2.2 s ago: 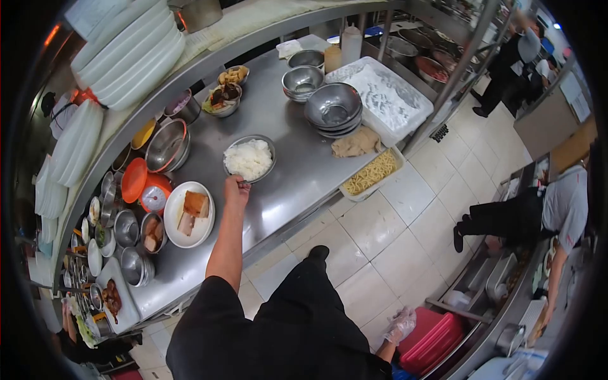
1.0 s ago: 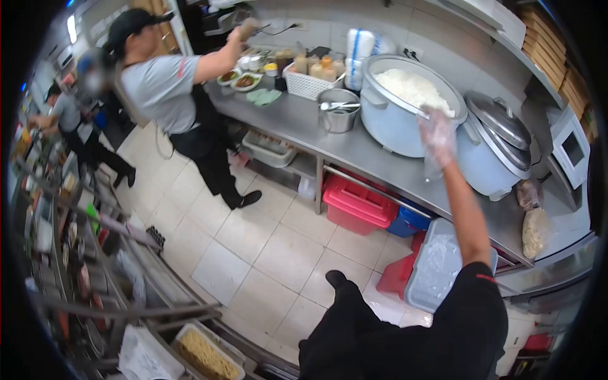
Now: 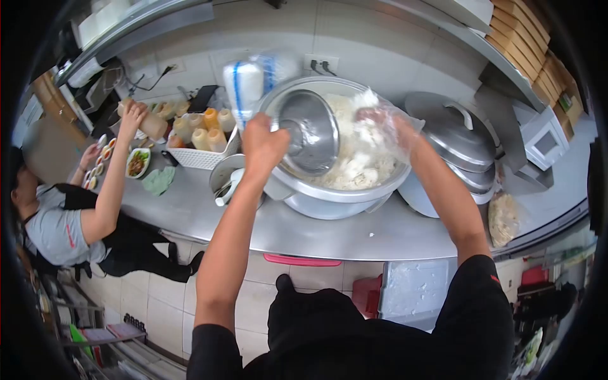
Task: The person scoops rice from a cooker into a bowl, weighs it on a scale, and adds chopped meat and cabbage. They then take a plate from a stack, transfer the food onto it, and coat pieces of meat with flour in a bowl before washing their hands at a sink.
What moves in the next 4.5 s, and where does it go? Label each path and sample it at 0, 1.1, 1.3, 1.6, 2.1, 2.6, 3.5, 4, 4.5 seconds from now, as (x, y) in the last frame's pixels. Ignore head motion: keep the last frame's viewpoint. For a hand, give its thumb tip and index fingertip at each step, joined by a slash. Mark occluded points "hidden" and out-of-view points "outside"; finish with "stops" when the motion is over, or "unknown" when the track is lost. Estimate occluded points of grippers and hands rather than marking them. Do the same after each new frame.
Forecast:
wide steel mixing bowl: (304, 134) (304, 125) (316, 132) (323, 117) (313, 124) (297, 125) outside outside hidden
portion of white rice: (369, 119) (296, 128) (312, 125) (313, 128) (319, 140) (303, 141) outside outside outside
left hand: (280, 128)/(273, 130) (276, 119)/(272, 118) (289, 125)/(287, 122) (281, 129)/(278, 124) (282, 151)/(281, 151) (272, 152)/(262, 154) outside outside unknown
right hand: (361, 111)/(355, 110) (346, 106)/(348, 101) (325, 90)/(327, 87) (315, 134)/(301, 108) (310, 154)/(298, 132) (287, 189)/(276, 169) (226, 338)/(217, 328) (231, 362)/(229, 362) outside

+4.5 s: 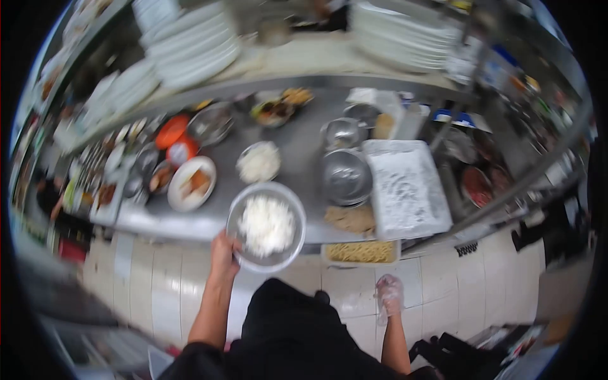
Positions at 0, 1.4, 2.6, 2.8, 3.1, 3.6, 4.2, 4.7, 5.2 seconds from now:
wide steel mixing bowl: (266, 227) (151, 132) (154, 132) (155, 133) (146, 140) (113, 317) hidden hidden hidden
portion of white rice: (266, 225) (163, 133) (163, 134) (164, 135) (155, 142) (135, 306) outside outside outside
left hand: (237, 238)/(240, 226) (153, 139)/(154, 143) (152, 136)/(154, 143) (154, 137)/(155, 142) (147, 151)/(144, 151) (142, 326)/(137, 323) outside outside outside
right hand: (379, 282)/(378, 283) (264, 211)/(265, 221) (263, 216)/(266, 226) (264, 217)/(266, 226) (248, 212)/(255, 214) (159, 264)/(159, 261) unknown

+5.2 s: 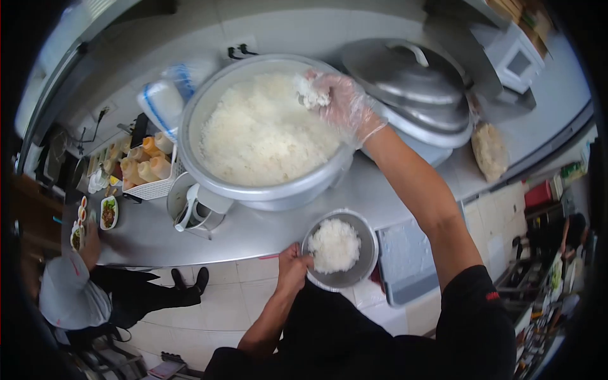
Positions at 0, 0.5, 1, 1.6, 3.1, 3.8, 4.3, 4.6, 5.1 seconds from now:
wide steel mixing bowl: (339, 250) (425, 289) outside outside hidden outside stops
steel bowl for chopped meat: (482, 379) (482, 379) (482, 379) (482, 379) outside (495, 360) (476, 327) (472, 322) (480, 319)
portion of white rice: (333, 246) (427, 287) outside outside hidden hidden hidden hidden hidden
small clump of white rice: (312, 91) (448, 290) hidden hidden hidden hidden hidden hidden hidden
left hand: (313, 256)/(308, 252) (405, 288)/(414, 277) outside outside (428, 218)/(421, 204) (499, 340)/(494, 343) (476, 320)/(477, 319) (469, 316)/(470, 314) (479, 314)/(479, 311)
right hand: (317, 79)/(308, 74) (444, 304)/(455, 285) outside outside outside (490, 358)/(491, 360) (484, 341)/(485, 341) (484, 336)/(482, 338) (476, 335)/(484, 336)

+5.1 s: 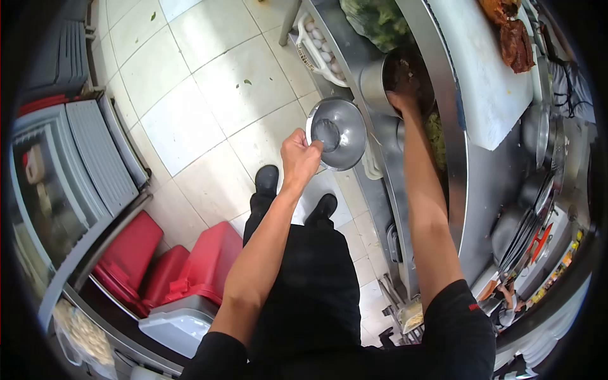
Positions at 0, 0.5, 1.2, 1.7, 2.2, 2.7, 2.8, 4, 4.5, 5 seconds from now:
steel bowl for chopped meat: (336, 134) (344, 111) (337, 116) (340, 119) (392, 280) (488, 333) (493, 325) (487, 313) stops
handful of chopped meat: hidden (395, 81) (329, 116) (332, 120) (388, 264) (486, 331) (491, 325) (485, 314) stops
left hand: (315, 142)/(305, 150) (323, 120)/(314, 122) (310, 121)/(311, 119) (314, 126)/(316, 119) (382, 283)/(382, 274) (498, 325)/(494, 324) (505, 321)/(500, 316) (504, 301)/(496, 297) (449, 331)/(445, 329) (438, 336)/(433, 333)
right hand: (385, 82)/(400, 55) (386, 81)/(395, 71) (368, 105)/(374, 92) (400, 81)/(405, 74) (417, 307)/(420, 301) (486, 343)/(491, 340) (490, 336)/(495, 333) (468, 336)/(469, 334) (442, 336)/(445, 337) (441, 332)/(445, 333)

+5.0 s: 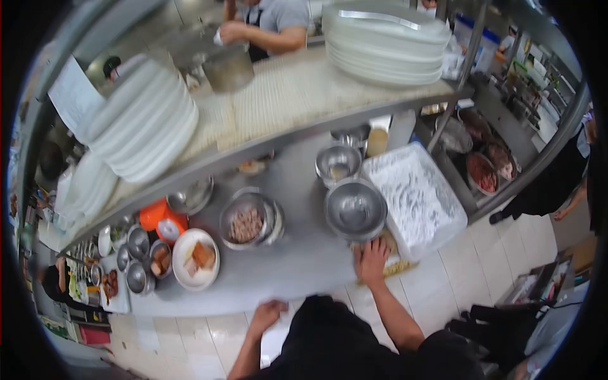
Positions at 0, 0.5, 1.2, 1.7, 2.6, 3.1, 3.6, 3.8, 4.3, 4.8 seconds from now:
small steel bowl for cabbage: (338, 163) (338, 163) (338, 163) (332, 163) (166, 338) (193, 349) (198, 331) (197, 326) (198, 335) (202, 335)
left hand: (281, 301)/(284, 303) (287, 271)/(290, 270) (298, 301)/(306, 302) (296, 349)/(297, 360) (166, 344)/(167, 348) (199, 357)/(202, 360) (201, 338)/(202, 339) (199, 335)/(201, 336) (200, 342)/(201, 345) (205, 343)/(206, 346)
right hand: (359, 248)/(368, 235) (367, 269)/(373, 255) (356, 216)/(355, 206) (325, 180)/(330, 165) (189, 345)/(181, 346) (191, 328)/(186, 323) (203, 317)/(202, 312) (196, 319)/(195, 314) (189, 303)/(187, 296) (174, 297)/(172, 290)

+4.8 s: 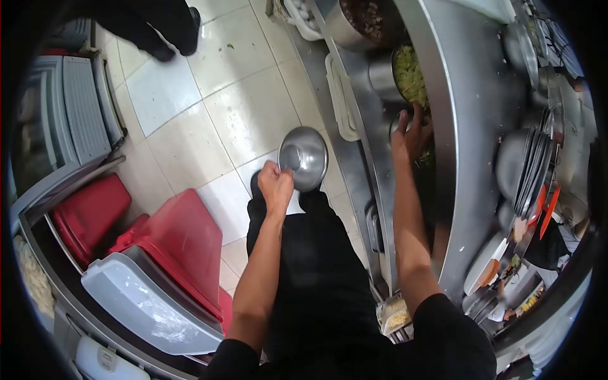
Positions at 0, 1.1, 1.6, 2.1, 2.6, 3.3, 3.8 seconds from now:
small steel bowl for cabbage: (303, 159) (330, 110) (337, 107) (340, 107) (332, 129) (352, 145) (357, 151)
handful of shredded cabbage: hidden (403, 79) (400, 73) (420, 107) (330, 132) (344, 146) (348, 152)
left hand: (284, 168)/(278, 175) (308, 122)/(297, 125) (315, 118)/(304, 122) (316, 118)/(304, 121) (307, 141)/(310, 127) (324, 154)/(325, 148) (327, 159)/(329, 153)
right hand: (403, 111)/(415, 103) (399, 87)/(412, 74) (394, 78)/(410, 66) (434, 89)/(442, 84) (360, 142)/(361, 122) (425, 155)/(435, 148) (428, 170)/(436, 164)

